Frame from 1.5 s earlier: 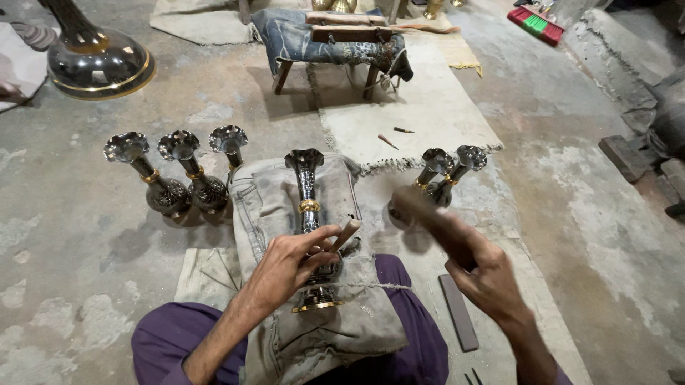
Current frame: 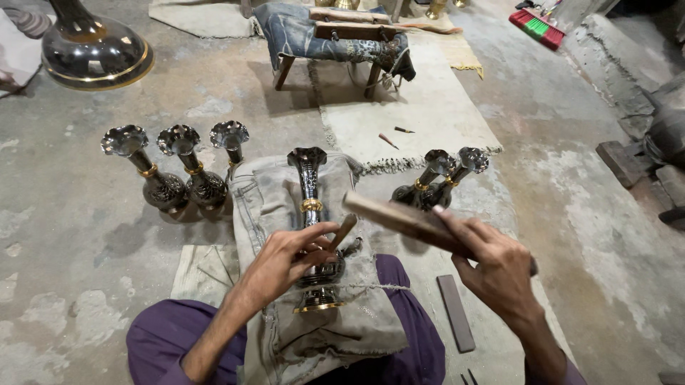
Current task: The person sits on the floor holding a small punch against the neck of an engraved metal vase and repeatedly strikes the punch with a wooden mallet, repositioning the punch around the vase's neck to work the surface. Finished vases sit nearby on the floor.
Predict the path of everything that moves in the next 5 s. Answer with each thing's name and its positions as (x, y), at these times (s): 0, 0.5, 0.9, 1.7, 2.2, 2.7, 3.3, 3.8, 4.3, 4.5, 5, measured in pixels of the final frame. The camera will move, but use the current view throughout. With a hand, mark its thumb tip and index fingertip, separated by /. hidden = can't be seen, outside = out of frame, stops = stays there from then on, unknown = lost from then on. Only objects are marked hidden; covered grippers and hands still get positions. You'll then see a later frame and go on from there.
flat wooden mallet: (433, 230) (432, 227) (428, 250) (427, 197) (419, 205) (428, 227) (424, 209) (411, 207) (427, 222) (418, 184) (386, 193)
small engraving punch: (340, 234) (334, 238) (335, 225) (331, 235) (323, 237) (330, 230) (323, 232) (312, 242) (321, 233) (320, 237) (312, 238)
left hand: (329, 257)/(340, 227) (327, 258)/(333, 229) (325, 248)/(336, 218) (322, 256)/(328, 224) (318, 260)/(322, 227) (320, 256)/(328, 220) (316, 255)/(323, 224) (312, 260)/(311, 228) (315, 254)/(320, 221) (312, 257)/(321, 225) (310, 258)/(311, 226)
right hand: (452, 249)/(442, 213) (450, 245)/(439, 210) (447, 267)/(424, 227) (450, 230)/(439, 192) (443, 233)/(429, 196) (445, 236)/(426, 207) (441, 223)/(423, 187) (435, 222)/(418, 187) (439, 226)/(411, 201) (442, 220)/(426, 177) (420, 215)/(392, 174)

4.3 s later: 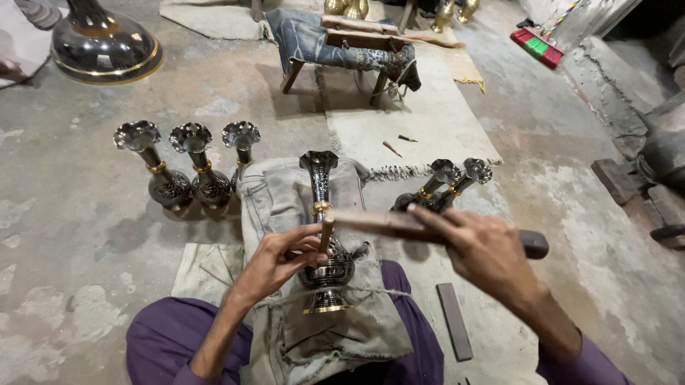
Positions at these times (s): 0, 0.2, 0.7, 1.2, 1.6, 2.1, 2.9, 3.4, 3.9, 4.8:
flat wooden mallet: (430, 230) (425, 192) (394, 199) (388, 199) (428, 229) (385, 196) (375, 191) (334, 303) (323, 311) (414, 257)
small engraving punch: (325, 236) (324, 241) (317, 241) (306, 246) (312, 235) (311, 241) (298, 248) (260, 314) (268, 299) (350, 232)
left hand: (318, 257)/(325, 224) (315, 260)/(325, 228) (313, 261)/(316, 229) (310, 264)/(307, 235) (311, 258)/(313, 225) (310, 262)/(313, 231) (304, 265)/(300, 239) (280, 324)/(275, 301) (275, 338)/(267, 302) (341, 255)/(351, 228)
right hand: (443, 235)/(416, 209) (446, 228)/(434, 186) (426, 222)/(402, 181) (425, 222)/(400, 187) (444, 230)/(407, 206) (419, 219)/(393, 179) (413, 213)/(384, 177) (356, 320)/(360, 295) (343, 317)/(350, 295) (384, 295)/(391, 282)

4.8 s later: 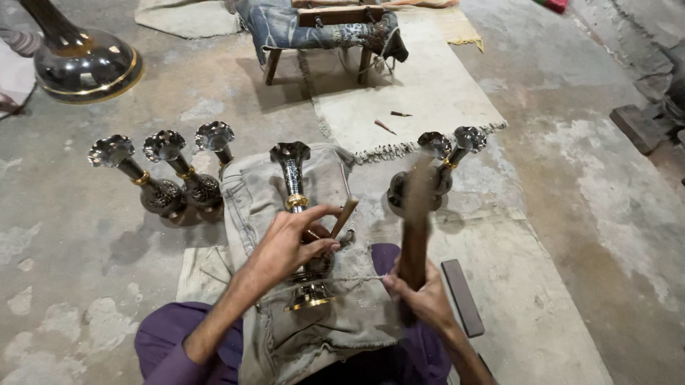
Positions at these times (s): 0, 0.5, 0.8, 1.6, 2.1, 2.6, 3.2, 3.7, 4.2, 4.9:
flat wooden mallet: (415, 237) (403, 272) (421, 240) (428, 222) (438, 218) (416, 260) (428, 219) (441, 213) (433, 228) (441, 192)
small engraving punch: (341, 220) (352, 228) (354, 227) (344, 231) (343, 227) (347, 224) (348, 223) (343, 230) (336, 216) (343, 220)
right hand: (387, 279)/(394, 265) (411, 294)/(405, 254) (436, 269)/(440, 235) (448, 252)/(449, 214) (450, 253)/(448, 215) (433, 282)/(415, 243) (449, 248)/(442, 208) (455, 242)/(453, 202) (454, 252)/(440, 212) (457, 235)/(446, 195)

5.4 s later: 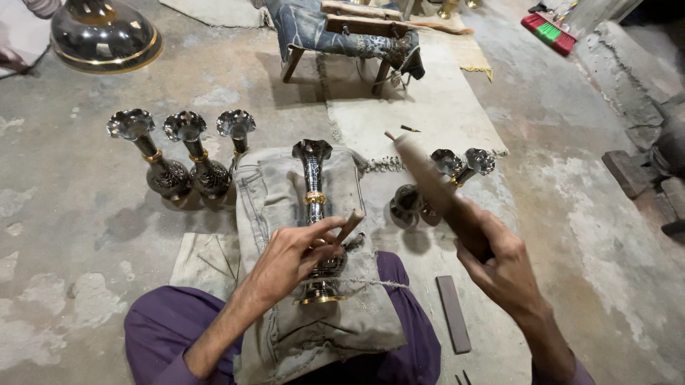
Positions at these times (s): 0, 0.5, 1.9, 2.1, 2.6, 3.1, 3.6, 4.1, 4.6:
flat wooden mallet: (448, 203) (438, 234) (450, 198) (444, 224) (456, 199) (438, 210) (437, 211) (438, 223) (439, 199)
small engraving punch: (347, 229) (343, 217) (338, 232) (335, 218) (342, 222) (336, 220) (331, 229) (330, 215) (332, 222)
left hand: (336, 250)/(346, 216) (332, 244)/(339, 211) (330, 253)/(336, 222) (329, 239)/(335, 210) (330, 243)/(342, 211) (329, 247)/(334, 214) (325, 250)/(329, 219) (325, 241)/(329, 210) (325, 245)/(332, 212)
right hand: (458, 244)/(455, 205) (461, 258)/(443, 221) (462, 233)/(455, 197) (466, 240)/(448, 203) (465, 233)/(460, 192) (457, 226)/(440, 184) (457, 220)/(438, 184) (462, 236)/(435, 203) (457, 216)/(440, 179)

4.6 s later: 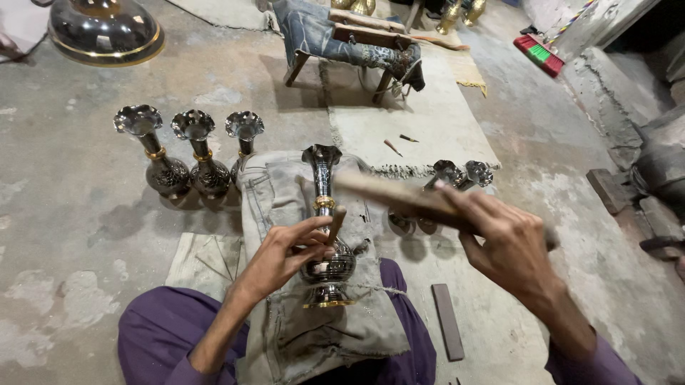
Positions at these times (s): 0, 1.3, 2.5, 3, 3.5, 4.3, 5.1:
flat wooden mallet: (441, 209) (437, 215) (412, 175) (425, 204) (433, 226) (389, 176) (372, 180)
small engraving punch: (335, 227) (324, 224) (320, 232) (312, 239) (321, 227) (314, 229) (301, 243)
left hand: (327, 250)/(335, 217) (322, 246)/(325, 214) (318, 253)/(319, 223) (316, 258)/(314, 227) (318, 251)/(322, 218) (315, 253)/(316, 220) (305, 258)/(303, 234)
right hand: (458, 226)/(443, 189) (456, 227)/(435, 196) (442, 206)/(426, 167) (445, 210)/(419, 183) (447, 231)/(414, 202) (429, 206)/(403, 167) (404, 198)/(383, 156)

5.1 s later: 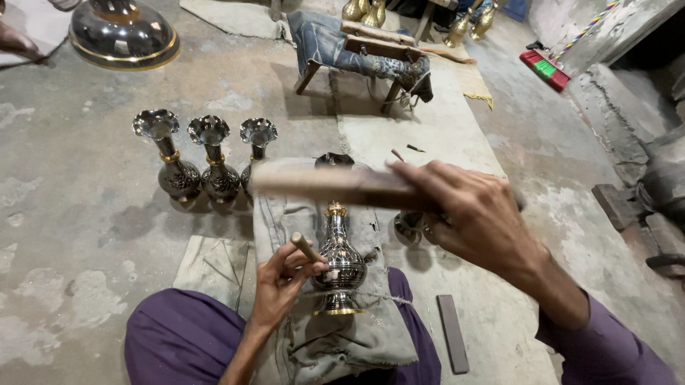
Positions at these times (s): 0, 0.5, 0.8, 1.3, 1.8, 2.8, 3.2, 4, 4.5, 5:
flat wooden mallet: (383, 189) (384, 248) (330, 315) (333, 294) (418, 286) (409, 229) (405, 213) (417, 183) (416, 233) (420, 207)
small engraving punch: (308, 249) (275, 257) (264, 275) (246, 256) (320, 229) (351, 235) (349, 231) (344, 240) (339, 238) (348, 232)
left hand: (312, 264)/(310, 241) (286, 275)/(277, 250) (270, 306)/(262, 269) (258, 275)/(246, 251) (319, 255)/(316, 223) (336, 254)/(351, 229) (340, 255)/(347, 227) (337, 262)/(345, 233) (333, 256)/(341, 232) (338, 254)/(346, 222)
right hand: (414, 208)/(395, 166) (385, 288)/(396, 260) (347, 327)/(355, 299) (353, 318)/(353, 294) (366, 305)/(379, 301) (437, 258)/(438, 242) (430, 249)/(422, 224) (432, 235)/(438, 213) (447, 250)/(436, 221) (442, 239)/(438, 201)

